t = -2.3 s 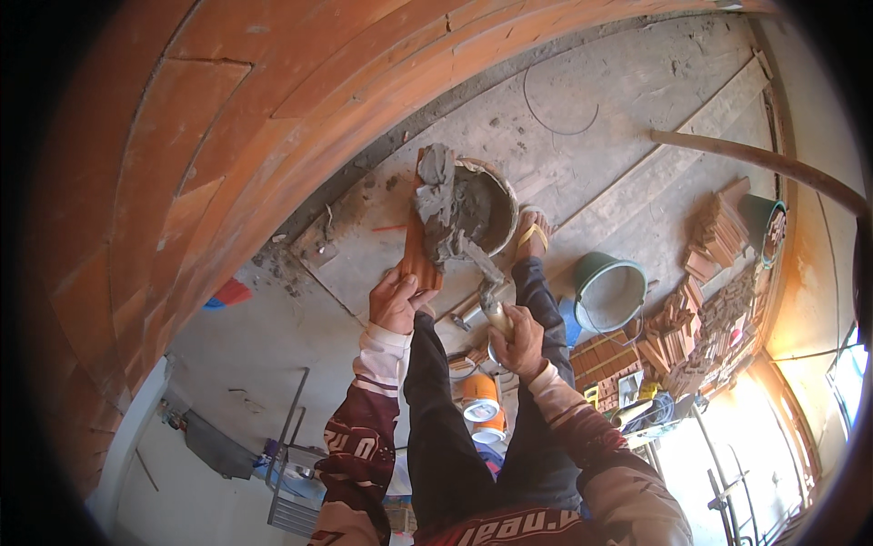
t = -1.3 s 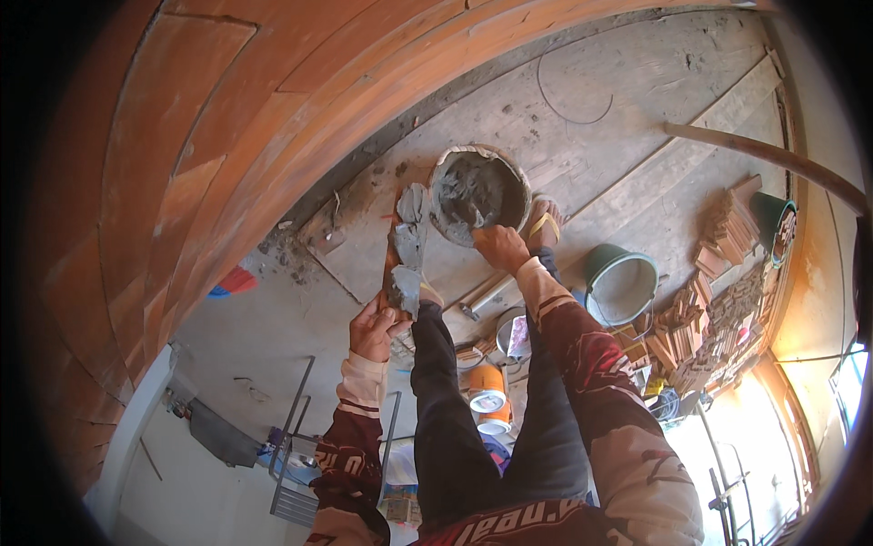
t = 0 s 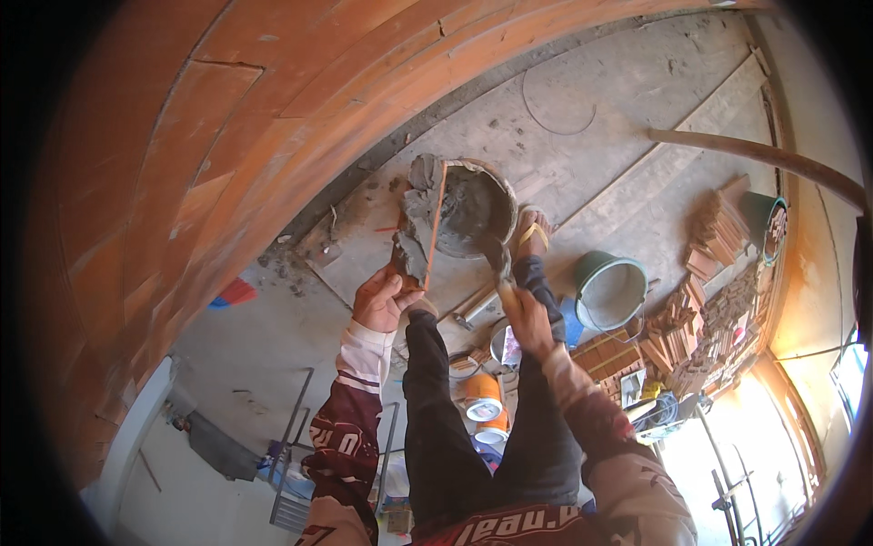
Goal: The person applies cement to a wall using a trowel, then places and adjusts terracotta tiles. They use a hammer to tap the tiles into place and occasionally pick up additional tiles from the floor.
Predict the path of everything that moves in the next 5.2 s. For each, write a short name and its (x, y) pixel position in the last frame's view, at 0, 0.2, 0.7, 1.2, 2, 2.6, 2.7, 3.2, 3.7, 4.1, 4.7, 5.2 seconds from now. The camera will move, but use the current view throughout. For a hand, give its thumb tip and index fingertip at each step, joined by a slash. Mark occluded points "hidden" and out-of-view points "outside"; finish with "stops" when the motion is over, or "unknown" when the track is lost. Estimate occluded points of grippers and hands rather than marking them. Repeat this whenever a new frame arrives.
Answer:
terracotta tile: (421, 225) (433, 239) (497, 305) hidden hidden hidden hidden hidden hidden hidden hidden hidden
trowel with wooden handle: (502, 273) (487, 252) hidden hidden hidden hidden hidden hidden hidden hidden hidden hidden
left hand: (397, 277)/(404, 256) (402, 294)/(411, 272) (432, 397)/(453, 364) outside unknown
right hand: (507, 305)/(513, 292) (487, 266)/(488, 267) (561, 278)/(530, 249) unknown

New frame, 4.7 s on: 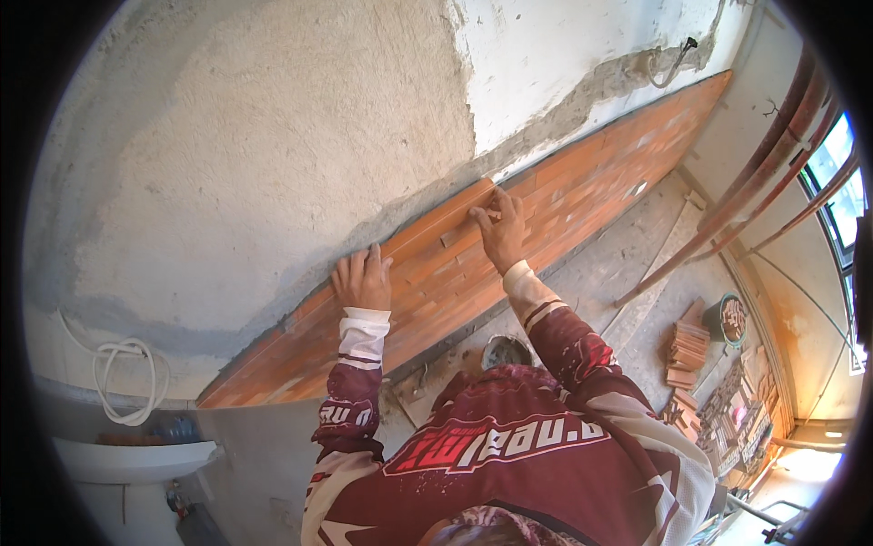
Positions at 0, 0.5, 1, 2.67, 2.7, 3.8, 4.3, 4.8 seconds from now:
terracotta tile: (436, 220) (435, 219) (435, 221) hidden hidden (413, 211) (435, 218) (443, 215)
hammer with white handle: hidden hidden hidden (485, 452) (483, 452) (577, 408) (564, 288) (525, 280)
left hand: (386, 263)/(376, 246) (385, 264)/(375, 245) (382, 263)/(372, 247) (292, 184)/(271, 177) (300, 184)/(279, 176) (365, 256)/(355, 242) (386, 260)/(374, 244) (389, 254)/(381, 245)
right hand: (473, 210)/(493, 187) (470, 212)/(493, 188) (483, 224)/(505, 193) (485, 457)/(484, 464) (485, 458)/(484, 465) (585, 430)/(582, 432) (611, 293)/(606, 292) (577, 303)/(581, 304)

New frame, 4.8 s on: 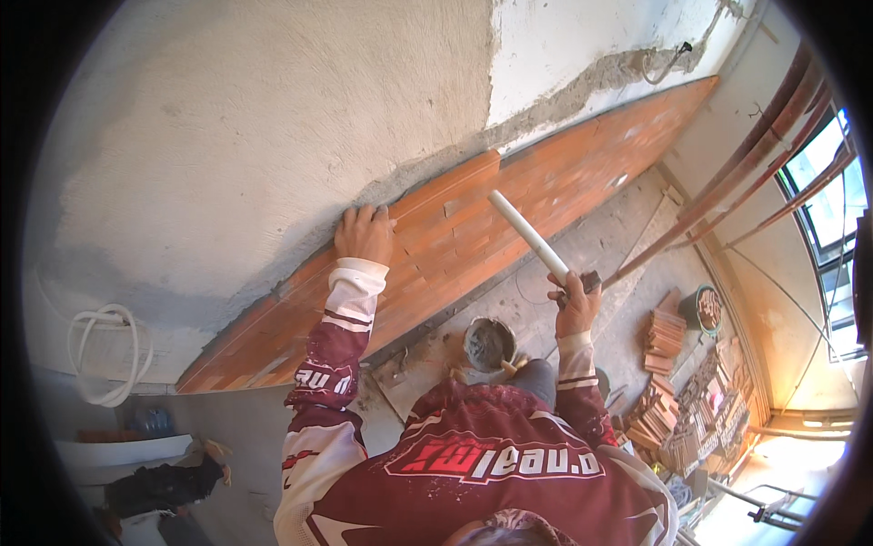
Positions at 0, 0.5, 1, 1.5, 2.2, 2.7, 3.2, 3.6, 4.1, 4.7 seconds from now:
hammer with white handle: (536, 243) (522, 240) (514, 236) (518, 245) (532, 243) (466, 300) (371, 231) (365, 233) (408, 301) (471, 267)
left hand: (391, 221)/(383, 212) (389, 222)/(381, 212) (384, 220)/(377, 214) (383, 225)/(375, 220) (380, 222)/(375, 212) (451, 326)/(435, 316) (381, 248)/(372, 247) (377, 236)/(372, 239) (415, 298)/(409, 298) (465, 277)/(460, 273)
right hand: (576, 273)/(579, 275) (559, 264)/(557, 267) (553, 258)/(557, 261) (556, 265)/(554, 269) (580, 257)/(577, 263) (492, 276)/(488, 270) (494, 180)/(504, 165) (492, 179)/(501, 167) (509, 199)/(515, 174) (485, 269)/(476, 245)

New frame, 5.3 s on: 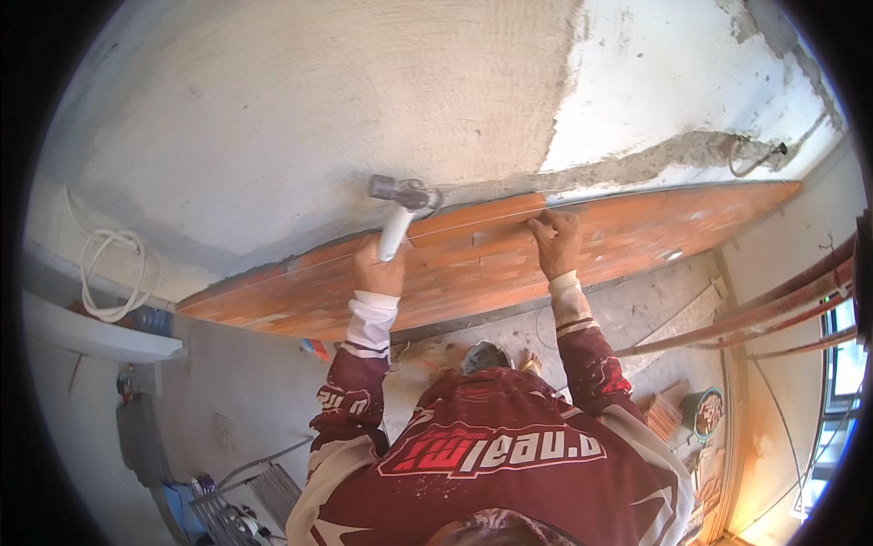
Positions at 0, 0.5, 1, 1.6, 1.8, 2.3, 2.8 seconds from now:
hammer with white handle: (396, 225) (431, 226) (423, 228) (415, 227) stops
left hand: (401, 243)/(397, 239) (412, 239)/(411, 227) (405, 241)/(408, 229) (403, 242)/(402, 238) stops

